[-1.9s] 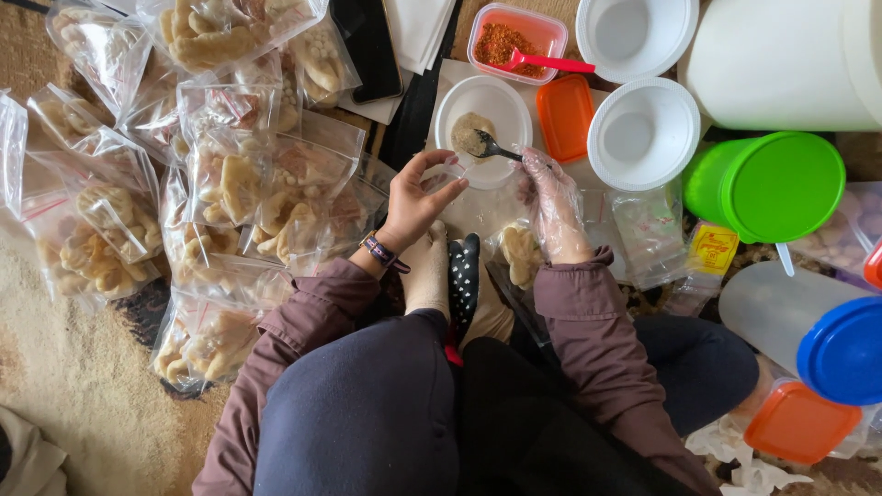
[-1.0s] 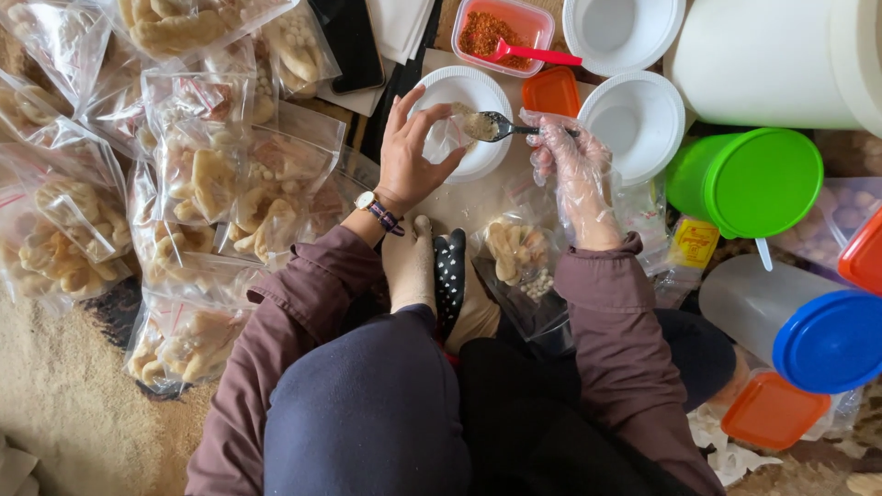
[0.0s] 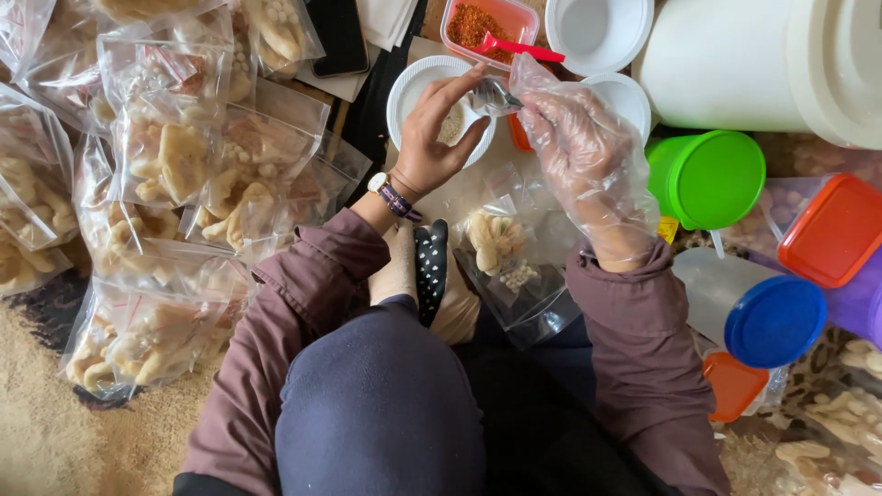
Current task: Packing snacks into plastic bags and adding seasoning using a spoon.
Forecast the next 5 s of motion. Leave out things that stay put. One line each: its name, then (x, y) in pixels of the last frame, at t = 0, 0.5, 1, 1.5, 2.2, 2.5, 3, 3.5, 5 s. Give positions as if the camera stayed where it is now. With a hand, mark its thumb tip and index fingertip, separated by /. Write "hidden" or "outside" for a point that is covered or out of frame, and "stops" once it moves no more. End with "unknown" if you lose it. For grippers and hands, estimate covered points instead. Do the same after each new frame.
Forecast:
metal spoon: (507, 101) (517, 105) (524, 115) (531, 101) (483, 140) stops
small zip bag for beige seasoning: (477, 102) (489, 110) (483, 116) (456, 114) (457, 132) (525, 182) (539, 227) (545, 248) (557, 267)
left hand: (484, 117)/(479, 75) (483, 103)/(503, 90) (473, 114)/(499, 91) (453, 120)/(471, 120) (461, 161)/(468, 106) (520, 218)/(545, 156) (540, 249)/(537, 232) (546, 268)/(547, 252) (544, 264)/(544, 259)
right hand: (530, 113)/(525, 96) (542, 129)/(535, 112) (553, 132)/(550, 117) (571, 111)/(566, 101) (523, 169)/(560, 135) (525, 217)/(532, 205) (556, 248)/(553, 243) (562, 272)/(560, 269) (580, 275)/(586, 271)

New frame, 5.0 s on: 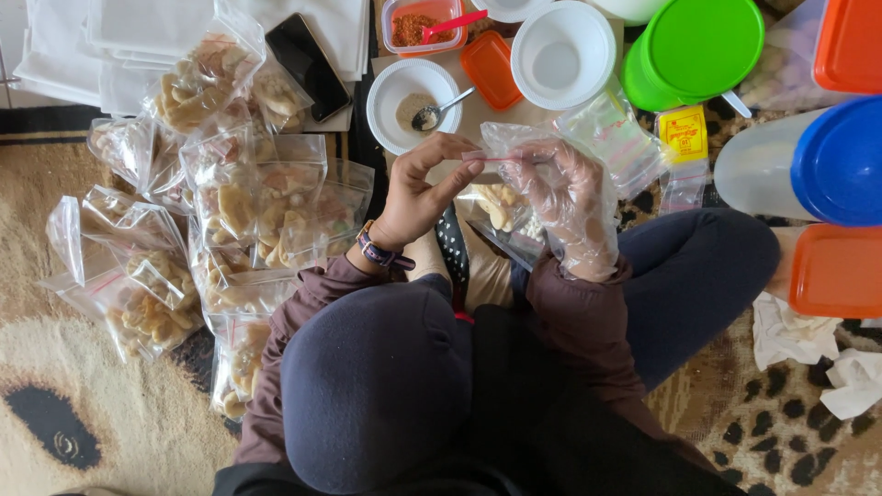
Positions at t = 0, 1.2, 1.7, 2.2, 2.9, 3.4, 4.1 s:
small zip bag for beige seasoning: (491, 160) (492, 165) (494, 170) (489, 171) (471, 157) (453, 160) (502, 138)
left hand: (480, 164)/(481, 160) (487, 172)/(484, 170) (487, 175)/(482, 176) (479, 174)/(476, 176) (461, 153)/(469, 161) (454, 154)/(456, 154) (493, 129)/(494, 131)
right hand: (509, 157)/(516, 153) (504, 164)/(505, 171) (498, 169)/(508, 174) (479, 185)/(488, 169) (478, 163)/(477, 167) (478, 156)/(476, 158) (625, 167)/(621, 162)

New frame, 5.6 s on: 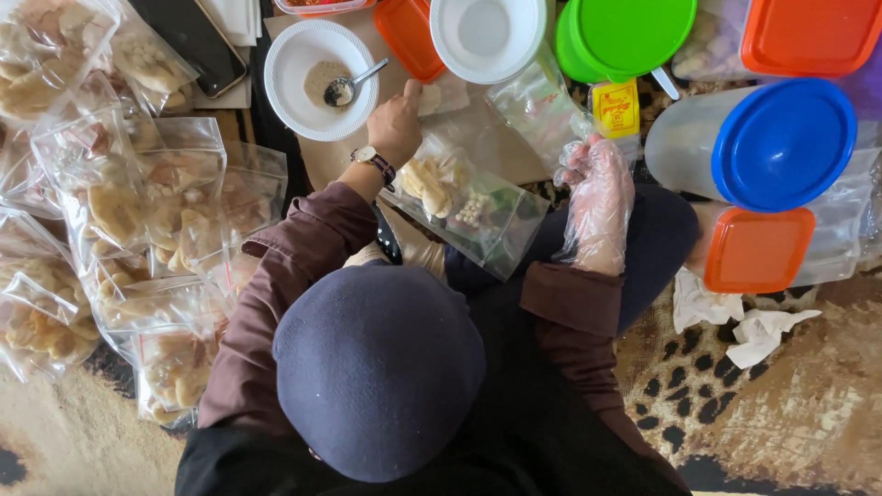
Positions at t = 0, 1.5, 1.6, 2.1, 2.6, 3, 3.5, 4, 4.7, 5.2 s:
small zip bag for chili flakes: hidden hidden hidden (422, 202) (427, 174) (433, 162) (393, 134) (392, 136) (407, 159) (410, 158)
clear zip bag of snacks: (462, 200) (459, 203) (458, 200) (484, 200) (467, 169) stops
left hand: (410, 119)/(414, 95) (414, 184)/(406, 181) (412, 184)/(405, 181) (418, 179)/(414, 177) (416, 164)/(409, 161) (426, 157)/(424, 153) (398, 137)/(386, 117) (391, 132)/(381, 117) (410, 164)/(402, 141) (412, 161)/(415, 157)
right hand: (602, 146)/(594, 140) (487, 200)/(507, 185) (494, 195)/(498, 186) (544, 204)/(543, 211) (528, 170)/(553, 156) (437, 170)/(453, 125) (401, 137)/(404, 124) (392, 139)/(404, 123) (401, 175)/(413, 177) (398, 165)/(408, 168)

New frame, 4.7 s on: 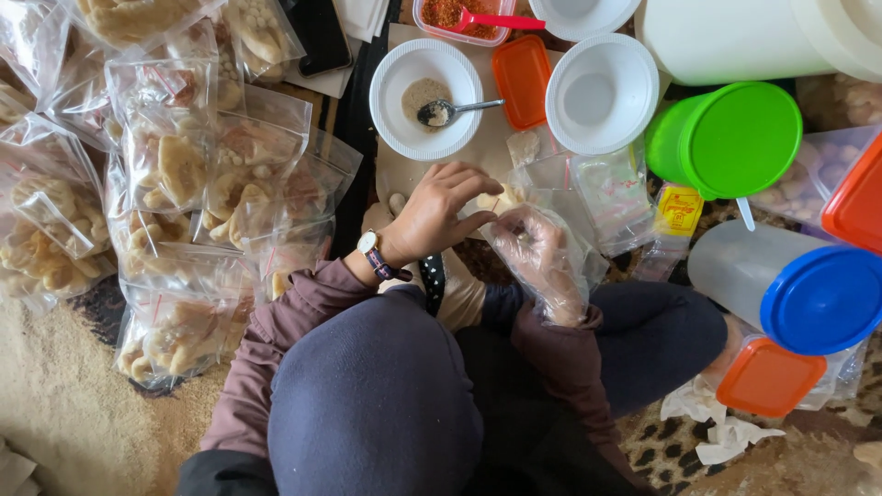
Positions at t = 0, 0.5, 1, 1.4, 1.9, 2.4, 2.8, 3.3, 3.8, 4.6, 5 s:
small zip bag for chili flakes: (496, 211) (503, 213) (505, 219) (500, 216) (499, 216) (493, 219) (494, 216) (490, 206) (483, 189) (479, 181) (487, 197)
left hand: (496, 215)/(498, 193) (503, 215)/(504, 211) (502, 222)/(500, 213) (491, 212)/(496, 210) (499, 215)/(494, 215) (498, 222)/(491, 221) (494, 218)/(486, 216) (493, 218)/(480, 218) (486, 210)/(474, 213) (476, 201)/(465, 208) (474, 215)/(459, 218)
right hand: (488, 225)/(496, 229) (492, 219)/(499, 222) (491, 217)/(498, 225) (487, 219)/(505, 217) (486, 215)/(497, 206) (495, 218)/(494, 217) (484, 232)/(497, 204) (500, 215)/(495, 211) (492, 201)/(497, 208) (482, 199)/(486, 209) (495, 215)/(498, 199)

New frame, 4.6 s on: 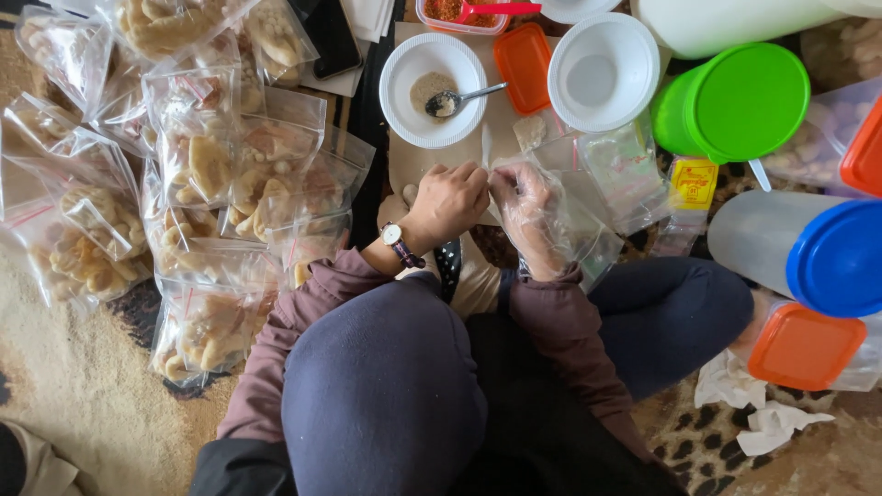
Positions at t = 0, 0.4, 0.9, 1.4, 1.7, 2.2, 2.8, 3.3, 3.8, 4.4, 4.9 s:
red plastic spoon: (498, 8) (498, 8) (498, 8) (498, 8) (498, 8) (498, 8) (498, 8) (498, 8) (480, 5) (487, 4) outside
small zip bag for chili flakes: (487, 160) (495, 174) (514, 219) (514, 232) (507, 240) (515, 231) (519, 254) (457, 139) (383, 85) (374, 50) outside
left hand: (485, 183)/(476, 191) (484, 195)/(469, 199) (518, 239)/(529, 200) (514, 258)/(525, 219) (512, 271)/(520, 226) (516, 259)/(520, 215) (529, 271)/(541, 236) (475, 162)/(471, 125) (399, 96)/(388, 71) (398, 57)/(381, 25) (432, 14)/outside
right hand: (490, 173)/(494, 183) (503, 188)/(505, 170) (510, 205)/(511, 206) (509, 232)/(527, 216) (512, 239)/(525, 223) (557, 251)/(562, 231) (521, 275)/(517, 261) (508, 158)/(521, 113) outside outside outside

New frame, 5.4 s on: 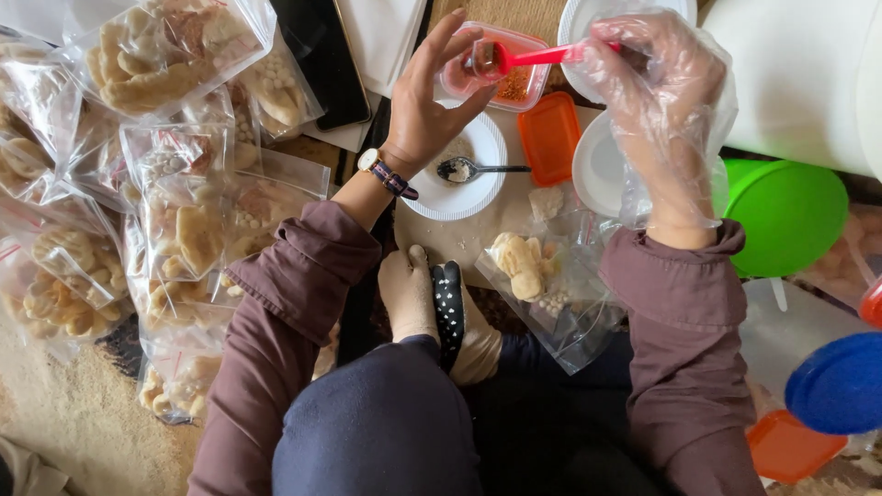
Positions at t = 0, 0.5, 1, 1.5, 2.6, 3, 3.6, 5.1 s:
red plastic spoon: (537, 56) (485, 55) (562, 34) (517, 76) (534, 83) stops
small zip bag for chili flakes: (466, 66) (453, 62) (418, 42) (386, 144) (437, 103) (595, 325) (703, 438) (609, 377)
left hand: (494, 84)/(458, 16) (483, 85)/(414, 24) (432, 68)/(385, 16) (347, 136)/(413, 48) (455, 122)/(409, 61) (586, 338)/(582, 285) (653, 422)/(651, 406) (595, 419)/(611, 378)
right hand: (585, 41)/(596, 37) (475, 51)/(494, 34) (620, 31)/(639, 20) (563, 77)/(571, 68) (576, 161)/(602, 123) (603, 360)/(631, 330) outside/(836, 451) (616, 411)/(641, 376)

